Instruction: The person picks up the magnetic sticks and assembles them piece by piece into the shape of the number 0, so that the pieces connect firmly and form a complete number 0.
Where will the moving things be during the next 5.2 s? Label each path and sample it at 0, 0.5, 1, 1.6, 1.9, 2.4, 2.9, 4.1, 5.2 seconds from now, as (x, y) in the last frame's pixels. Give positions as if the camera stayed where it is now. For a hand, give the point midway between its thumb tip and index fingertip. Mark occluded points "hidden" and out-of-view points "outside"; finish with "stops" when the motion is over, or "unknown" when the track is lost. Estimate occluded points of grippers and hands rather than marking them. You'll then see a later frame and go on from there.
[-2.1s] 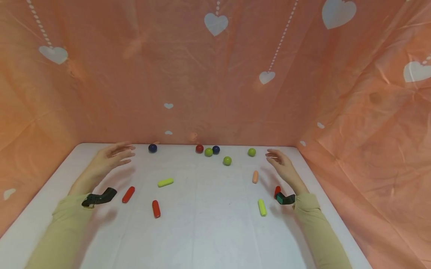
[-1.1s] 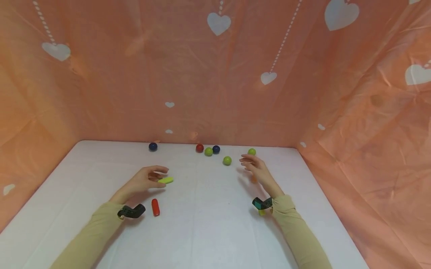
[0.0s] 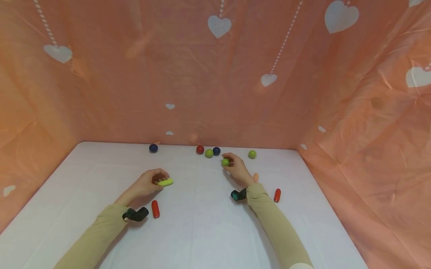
yellow-green magnetic stick: (166, 182) (171, 182) (187, 173) (199, 173) (201, 174) (203, 173) stops
green magnetic ball: (226, 162) (226, 162) (215, 170) (213, 173) (213, 173) stops
left hand: (163, 183) (168, 182) (184, 175) (195, 173) (198, 174) (198, 172) (197, 172) (148, 145) (155, 149)
right hand: (221, 162) (221, 162) (211, 169) (208, 173) (208, 172) (210, 173) stops

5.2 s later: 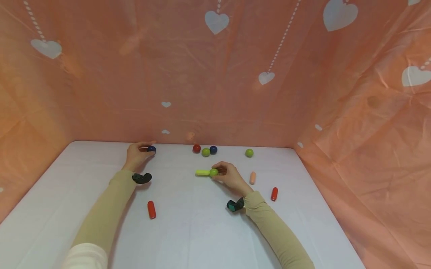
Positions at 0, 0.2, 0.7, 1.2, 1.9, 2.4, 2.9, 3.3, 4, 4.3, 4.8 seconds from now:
dark blue magnetic ball: (152, 149) (153, 151) (162, 155) (182, 170) (191, 173) (191, 173) (191, 174) (191, 172) stops
left hand: (150, 148) (151, 149) (159, 154) (179, 169) (189, 172) (189, 172) (185, 168) (171, 161) (128, 168) (124, 182) (125, 195)

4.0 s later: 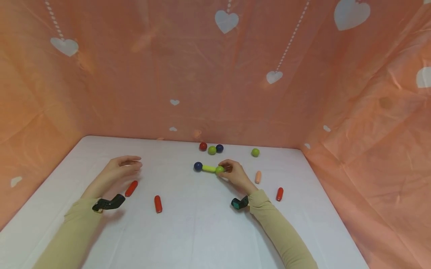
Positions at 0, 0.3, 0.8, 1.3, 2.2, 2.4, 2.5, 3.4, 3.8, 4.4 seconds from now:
red magnetic stick: (131, 188) (131, 188) (133, 188) (137, 182) (190, 179) (194, 180) (196, 179) stops
left hand: (137, 163) (132, 176) (133, 189) (136, 181) (188, 178) (192, 179) (193, 179) stops
right hand: (215, 170) (215, 170) (216, 170) (216, 170) (216, 169) (216, 169) (216, 169) (216, 169) (219, 167) (247, 146)

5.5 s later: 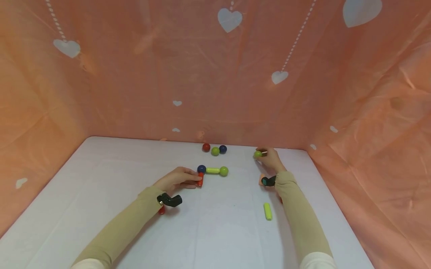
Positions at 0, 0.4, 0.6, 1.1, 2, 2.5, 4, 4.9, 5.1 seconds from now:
green magnetic ball: (258, 155) (247, 157) (238, 162) (217, 184) (202, 191) stops
left hand: (197, 179) (197, 179) (198, 180) (198, 179) (197, 179) (198, 180) (198, 179) (158, 181) (155, 191)
right hand: (253, 154) (243, 156) (234, 162) (213, 183) (199, 190) (199, 189) (223, 168) (220, 171) (220, 170)

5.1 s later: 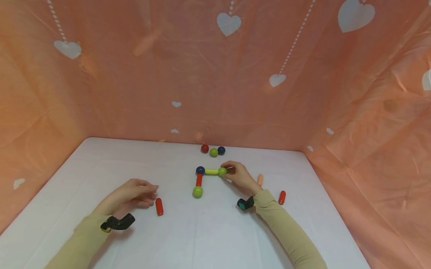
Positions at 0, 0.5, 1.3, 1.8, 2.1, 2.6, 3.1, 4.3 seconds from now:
red magnetic stick: (160, 207) (160, 208) (167, 201) (192, 205) (197, 205) stops
left hand: (154, 192) (158, 204) (165, 199) (189, 203) (195, 203) stops
right hand: (219, 171) (219, 171) (219, 171) (219, 171) (219, 171) (219, 171) (219, 171) (217, 151)

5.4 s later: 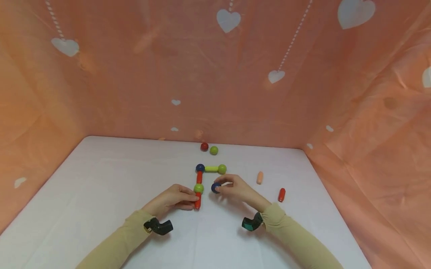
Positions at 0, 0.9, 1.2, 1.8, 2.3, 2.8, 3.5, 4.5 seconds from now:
dark blue magnetic ball: (215, 188) (200, 213) (197, 214) (197, 214) (197, 214) (197, 214) (197, 214) hidden
left hand: (195, 199) (195, 198) (195, 198) (194, 200) (193, 210) stops
right hand: (213, 186) (197, 210) (196, 209) (198, 210) (200, 210) (232, 192) (266, 202) (257, 209)

